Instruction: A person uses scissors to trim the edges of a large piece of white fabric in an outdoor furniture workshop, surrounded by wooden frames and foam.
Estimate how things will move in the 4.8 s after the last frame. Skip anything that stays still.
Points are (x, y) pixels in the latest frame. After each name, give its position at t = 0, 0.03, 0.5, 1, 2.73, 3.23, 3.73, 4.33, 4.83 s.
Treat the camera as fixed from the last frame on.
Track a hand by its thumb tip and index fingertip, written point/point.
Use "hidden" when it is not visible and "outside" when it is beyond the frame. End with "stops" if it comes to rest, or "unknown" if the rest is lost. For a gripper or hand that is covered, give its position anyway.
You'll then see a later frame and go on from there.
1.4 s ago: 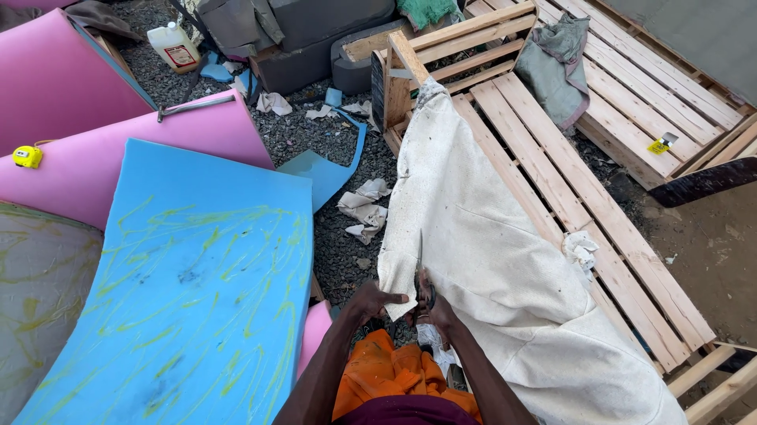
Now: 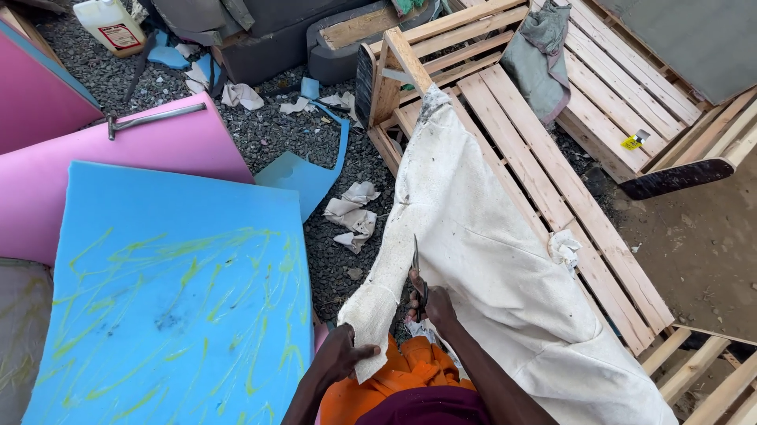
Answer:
metal scissors with black handles: (418, 274) (419, 275) (419, 257) (425, 230) (428, 172) (428, 155) stops
large white fabric sheet: (509, 277) (508, 276) (509, 271) (514, 264) hidden (499, 189) (491, 189) (506, 185) (518, 174)
stained white fabric strip: (381, 289) (383, 288) (378, 286) (375, 283) hidden (327, 183) (417, 137) (394, 122) (404, 130)
left hand: (382, 348)/(349, 343) (381, 348)/(349, 344) (372, 350)/(334, 346) (365, 356)/(330, 355) unknown
right hand: (414, 269)/(411, 298) (415, 267)/(409, 298) (416, 247)/(411, 276) (422, 223)/(415, 253) (426, 169)/(416, 191) (419, 157)/(419, 171) (426, 158)/(424, 173) (420, 146)/(415, 169) (426, 150)/(418, 173)

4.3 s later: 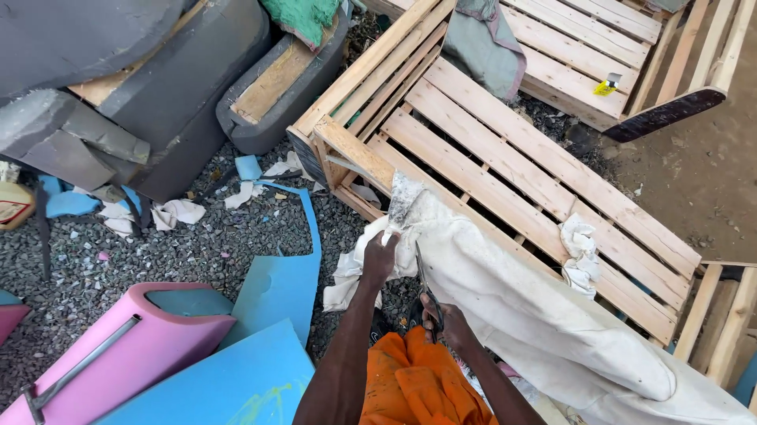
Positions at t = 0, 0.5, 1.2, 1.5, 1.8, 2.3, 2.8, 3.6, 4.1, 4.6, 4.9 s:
metal scissors with black handles: (428, 293) (435, 298) (427, 270) (425, 254) (423, 241) (419, 241) (419, 250) (412, 237) (411, 248) (414, 242) (407, 231)
large white fabric sheet: (544, 319) (556, 307) (544, 301) (517, 295) (515, 293) (544, 315) (555, 313) (547, 304) (555, 305) (554, 301) (551, 290)
stained white fabric strip: (373, 248) (373, 263) (389, 271) (389, 273) (390, 272) (387, 276) (380, 278) (366, 287) (360, 300) (354, 297) (350, 299)
left hand: (397, 233)/(381, 231) (404, 254)/(372, 263) (412, 258)/(383, 270) (408, 250)/(387, 258) (408, 248)/(401, 252) (393, 256)/(389, 254) (393, 274)/(355, 263) (366, 303)/(324, 319) (356, 318)/(339, 291) (345, 320)/(329, 292) (339, 325)/(324, 293)
right hand: (422, 297)/(425, 322) (431, 301)/(432, 329) (423, 259)/(417, 294) (420, 254)/(426, 281) (427, 231)/(420, 266) (415, 238)/(413, 268) (412, 248)/(415, 276) (410, 230)/(411, 236) (401, 250)/(398, 271) (405, 250)/(408, 271) (402, 235)/(419, 260)

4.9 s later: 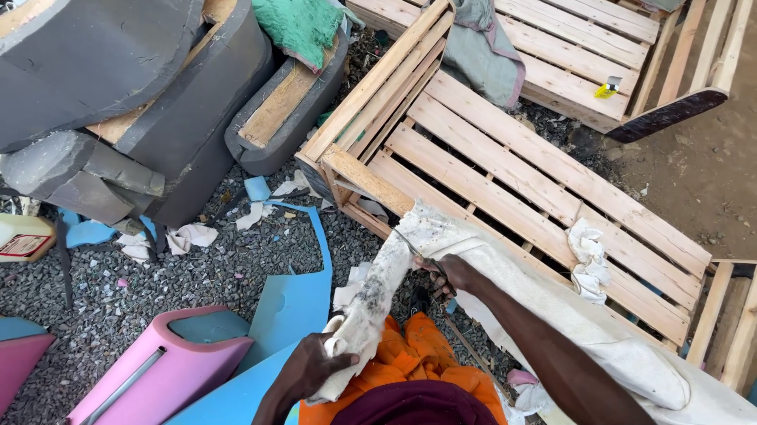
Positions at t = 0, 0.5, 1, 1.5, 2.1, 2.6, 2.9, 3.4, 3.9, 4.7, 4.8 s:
metal scissors with black handles: (420, 256) (399, 248) (409, 297) (526, 373) outside outside outside outside outside outside outside
large white fabric sheet: (562, 316) (553, 323) (553, 323) (553, 323) (553, 323) (553, 323) (566, 338) (578, 348) (583, 361) (619, 408) (624, 411)
stained white fabric strip: (364, 316) (345, 323) (272, 293) (358, 290) stops
left hand: (361, 355)/(343, 321) (342, 372)/(321, 337) (313, 306)/(290, 303) (419, 327)/(406, 310) (560, 404)/(541, 390) outside outside outside outside outside outside
right hand: (415, 261)/(433, 284) (397, 256)/(408, 274) (400, 297)/(407, 317) (506, 400)/(518, 421) outside outside outside outside outside outside outside

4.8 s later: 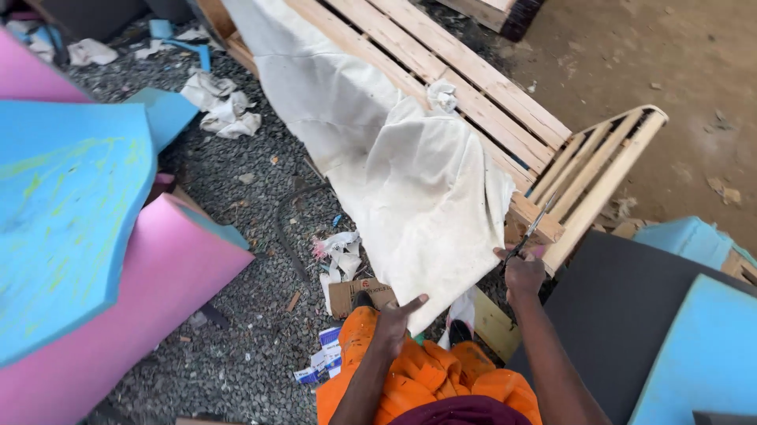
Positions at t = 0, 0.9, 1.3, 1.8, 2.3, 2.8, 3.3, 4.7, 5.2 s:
metal scissors with black handles: (524, 238) (508, 302) (593, 285) (579, 308) (625, 275) (604, 300) (593, 307) (556, 279) (551, 284)
large white fabric sheet: (384, 159) (397, 180) (422, 184) (410, 181) (417, 182) (425, 177) (435, 176) (422, 174) (415, 176)
left hand: (427, 295)/(418, 292) (492, 338)/(484, 349) (459, 318)/(472, 337) (464, 341)/(452, 334) (467, 306)/(461, 302) (517, 309)/(467, 316) (561, 312)/(546, 329) (543, 333)/(487, 340) (523, 354)/(469, 360)
right hand: (499, 251)/(504, 250) (509, 303)/(500, 299) (567, 294)/(572, 295) (560, 320)/(560, 315) (608, 300)/(607, 293) (581, 324)/(583, 318) (571, 327)/(573, 322) (549, 284)/(561, 303) (543, 289)/(555, 305)

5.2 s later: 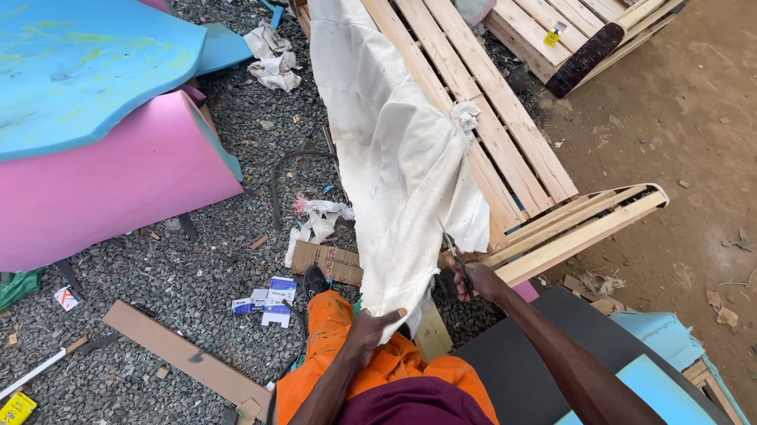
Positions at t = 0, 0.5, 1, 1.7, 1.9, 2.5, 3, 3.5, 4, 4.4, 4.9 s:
metal scissors with black handles: (458, 260) (446, 241) (431, 226) (446, 301) (446, 329) outside outside (362, 415) (369, 391) (372, 385) (357, 374)
large white fabric sheet: (396, 153) (390, 149) (377, 150) (379, 157) (384, 161) (366, 174) (348, 180) (344, 168) (355, 171) (358, 176) (343, 168)
left hand: (405, 308)/(366, 311) (394, 321)/(359, 329) (378, 329)/(348, 346) (336, 340)/(326, 374) (360, 348)/(330, 368) (373, 392)/(359, 394) (362, 400)/(359, 402) (354, 403)/(342, 408) (353, 404)/(350, 403) (342, 412)/(344, 406) (345, 413)/(332, 420)
right hand: (447, 260)/(456, 283) (444, 244)/(448, 266) (422, 224)/(440, 251) (430, 300)/(449, 322) (432, 336)/(449, 361) outside outside (347, 419)/outside (358, 392)/outside (365, 391)/(370, 418) (347, 368)/(359, 408)

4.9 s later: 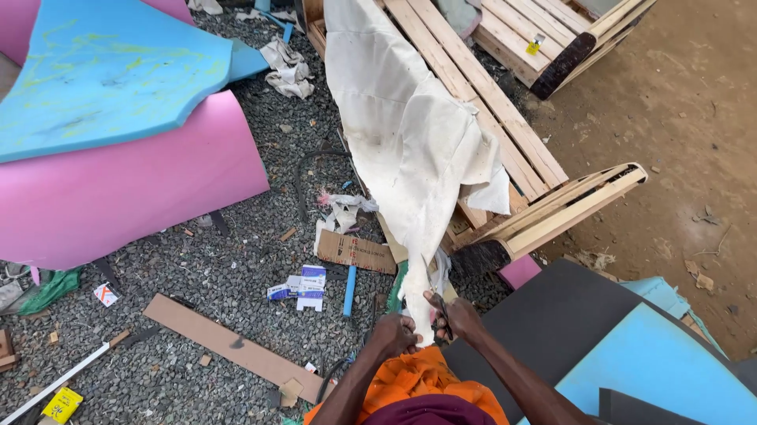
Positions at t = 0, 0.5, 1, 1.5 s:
metal scissors with black handles: (434, 297) (434, 273) (435, 266) (433, 265)
left hand: (421, 338)/(413, 340) (420, 346)/(414, 346) (418, 353)/(413, 353) (410, 360)/(406, 359)
right hand: (426, 293)/(438, 325) (425, 267)/(438, 299) (421, 260)/(440, 283) (414, 256)/(429, 274)

